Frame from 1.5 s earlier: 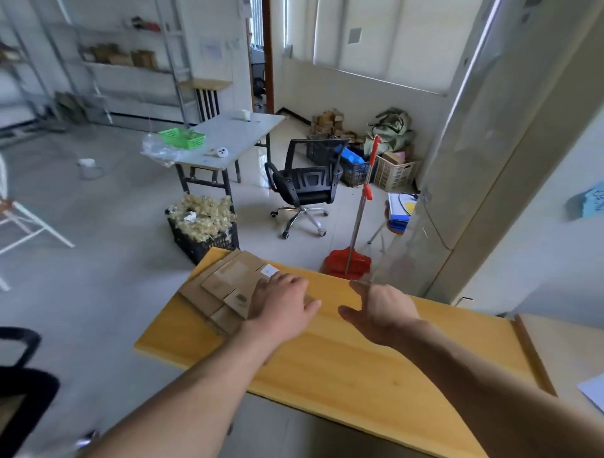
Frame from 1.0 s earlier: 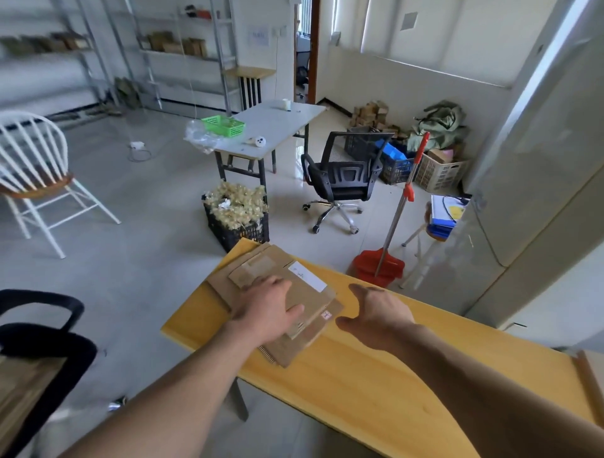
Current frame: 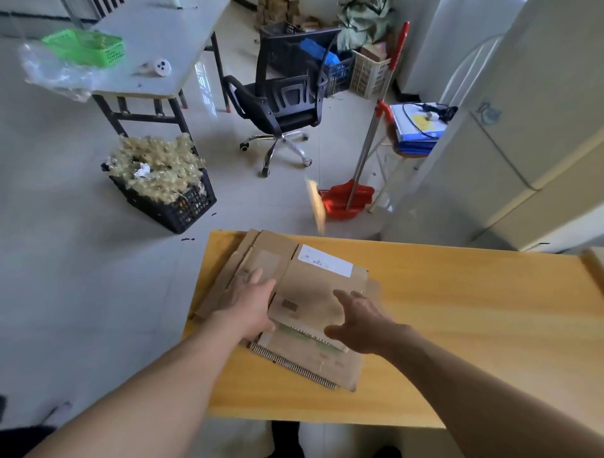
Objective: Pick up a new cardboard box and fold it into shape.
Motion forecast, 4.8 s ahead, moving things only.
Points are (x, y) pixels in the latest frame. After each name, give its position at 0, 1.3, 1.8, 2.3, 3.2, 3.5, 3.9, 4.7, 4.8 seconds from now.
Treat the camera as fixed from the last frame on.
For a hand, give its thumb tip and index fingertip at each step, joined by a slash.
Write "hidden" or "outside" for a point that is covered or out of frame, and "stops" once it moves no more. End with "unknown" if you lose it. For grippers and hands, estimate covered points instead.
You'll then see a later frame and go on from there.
small cardboard box with white label: (314, 295) (396, 288) outside outside outside outside outside outside outside
left hand: (274, 325)/(271, 280) (355, 260)/(351, 275) outside outside outside outside outside outside outside
right hand: (325, 329)/(335, 297) (450, 282)/(442, 275) outside outside outside outside outside outside outside

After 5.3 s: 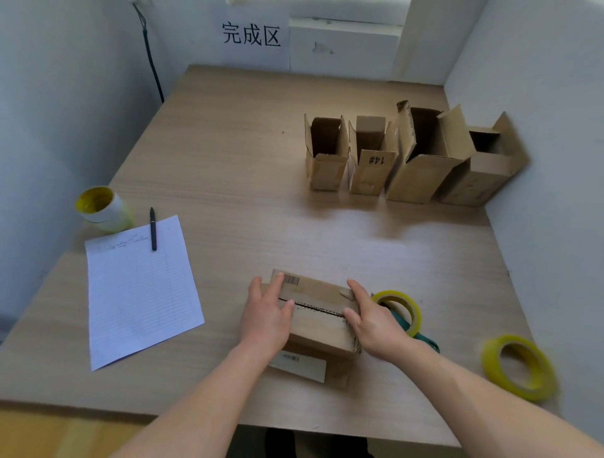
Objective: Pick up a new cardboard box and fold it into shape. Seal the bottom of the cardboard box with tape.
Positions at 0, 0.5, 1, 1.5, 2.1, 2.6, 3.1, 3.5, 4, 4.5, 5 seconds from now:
small cardboard box with white label: (314, 323) (311, 324) (311, 326) (304, 327) (305, 341) (306, 343) (302, 340) (298, 336) (298, 335) (299, 336) (303, 332)
yellow tape roll: (397, 314) (387, 317) (397, 288) (341, 311) (336, 314) (333, 314) (319, 303) (308, 303) (297, 306) (295, 307) (297, 299)
left hand: (290, 295)/(278, 270) (329, 333)/(321, 292) (329, 334)/(323, 293) (296, 313)/(303, 278) (318, 291)/(319, 299) (312, 291)/(314, 302) (269, 281)/(279, 289) (249, 292)/(256, 298) (257, 308)/(264, 313) (261, 310)/(273, 299) (286, 322)/(272, 295)
right hand: (344, 306)/(350, 275) (392, 330)/(383, 316) (402, 303)/(405, 303) (354, 308)/(361, 321) (342, 312)/(353, 319) (333, 314)/(343, 319) (326, 318)/(332, 314) (315, 312)/(324, 305) (309, 312)/(312, 303) (302, 308)/(310, 300) (298, 304)/(309, 294)

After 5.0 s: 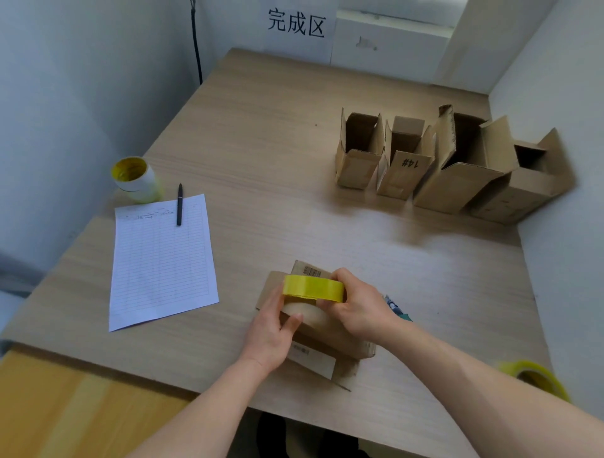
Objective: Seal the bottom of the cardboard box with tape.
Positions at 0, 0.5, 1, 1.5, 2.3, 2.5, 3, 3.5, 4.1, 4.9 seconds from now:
small cardboard box with white label: (316, 324) (317, 323) (324, 322) (326, 316) (336, 313) (335, 314) (340, 316) (343, 316) (342, 315) (340, 304)
yellow tape roll: (314, 290) (352, 307) (360, 306) (376, 318) (400, 340) (399, 339) (401, 342) (404, 351) (394, 344) (386, 371)
left hand: (301, 311)/(289, 283) (296, 307)/(288, 273) (304, 298)/(311, 265) (328, 312)/(319, 260) (332, 308)/(348, 251) (331, 309)/(369, 265) (326, 324)/(371, 270) (329, 324)/(370, 269) (331, 322)/(363, 266) (311, 293)/(339, 252)
right hand: (316, 295)/(328, 287) (372, 319)/(378, 311) (368, 318)/(378, 310) (385, 333)/(398, 332) (399, 310)/(425, 333) (399, 309)/(422, 335) (392, 313)/(390, 297) (397, 323)/(399, 310) (387, 333)/(408, 295) (370, 334)/(380, 307)

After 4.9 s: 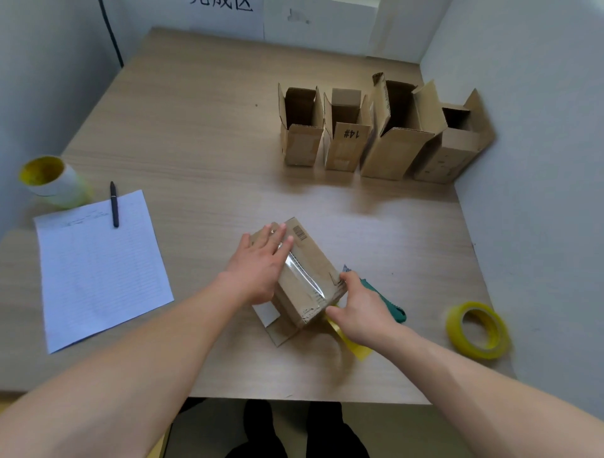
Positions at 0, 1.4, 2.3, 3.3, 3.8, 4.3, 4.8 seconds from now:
small cardboard box with white label: (298, 281) (318, 269) (329, 255) (316, 252) stops
yellow tape roll: (348, 336) (343, 343) (333, 336) (323, 343) (315, 341) stops
left hand: (269, 275)/(291, 231) (354, 327)/(321, 313) (351, 321)/(325, 297) (324, 311)/(327, 309) (326, 307)/(326, 310) (323, 301)/(322, 300) (323, 301)/(329, 305)
right hand: (330, 304)/(337, 277) (394, 333)/(374, 322) (354, 286)/(352, 254) (335, 281)/(332, 243) (341, 285)/(341, 244) (392, 312)/(387, 293) (366, 306)/(364, 300)

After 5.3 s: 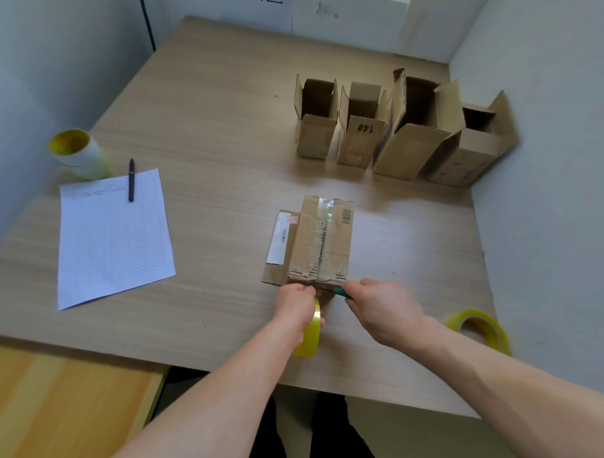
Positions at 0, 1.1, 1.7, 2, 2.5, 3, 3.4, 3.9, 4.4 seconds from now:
yellow tape roll: (308, 328) (306, 329) (293, 351) (285, 344) (312, 311) (323, 327) (349, 344) (349, 345) (374, 289)
green utility knife: (343, 293) hidden hidden hidden hidden hidden hidden (378, 319) (378, 319)
left hand: (311, 290)/(320, 294) (315, 292)/(322, 296) (305, 314)/(313, 316) (300, 302)/(308, 306) (309, 271)/(329, 269) (324, 286)/(339, 264) (328, 304)/(329, 285) (320, 302)/(322, 312) (296, 270)/(299, 280)
right hand: (344, 293)/(347, 287) (339, 286)/(327, 260) (314, 284)/(310, 280) (313, 284)/(305, 276) (307, 291)/(311, 263) (326, 287)/(319, 287) (326, 305)/(326, 309) (320, 314)/(323, 290) (357, 289)/(366, 270)

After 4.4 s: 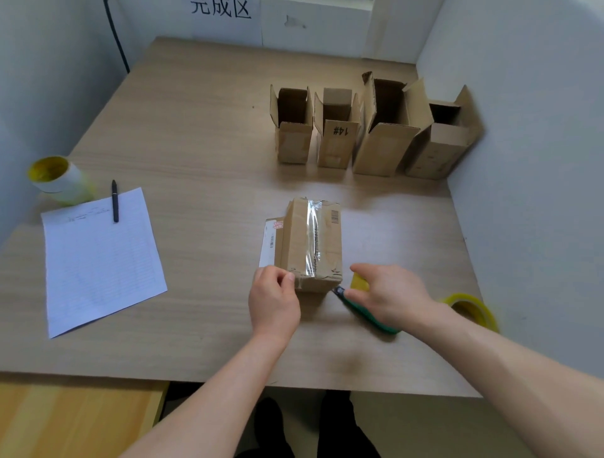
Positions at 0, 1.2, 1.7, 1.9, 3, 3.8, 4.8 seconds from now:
small cardboard box with white label: (307, 246) (307, 246) (304, 238) (305, 238) (294, 234) (274, 281) (273, 284)
yellow tape roll: (362, 283) (341, 273) (339, 272) (341, 272) (337, 273) (339, 232) (344, 236)
green utility knife: (368, 314) (368, 314) (368, 314) (368, 314) (368, 314) (368, 314) (364, 293)
left hand: (286, 273)/(290, 283) (278, 269)/(269, 268) (311, 280)/(312, 250) (310, 280)/(319, 251) (325, 283)/(332, 250) (339, 254)/(337, 254) (337, 255)/(334, 247)
right hand: (346, 285)/(353, 266) (329, 274)/(335, 253) (326, 275)/(332, 251) (326, 277)/(333, 253) (337, 280)/(331, 256) (335, 258)/(348, 245) (371, 302)/(370, 292)

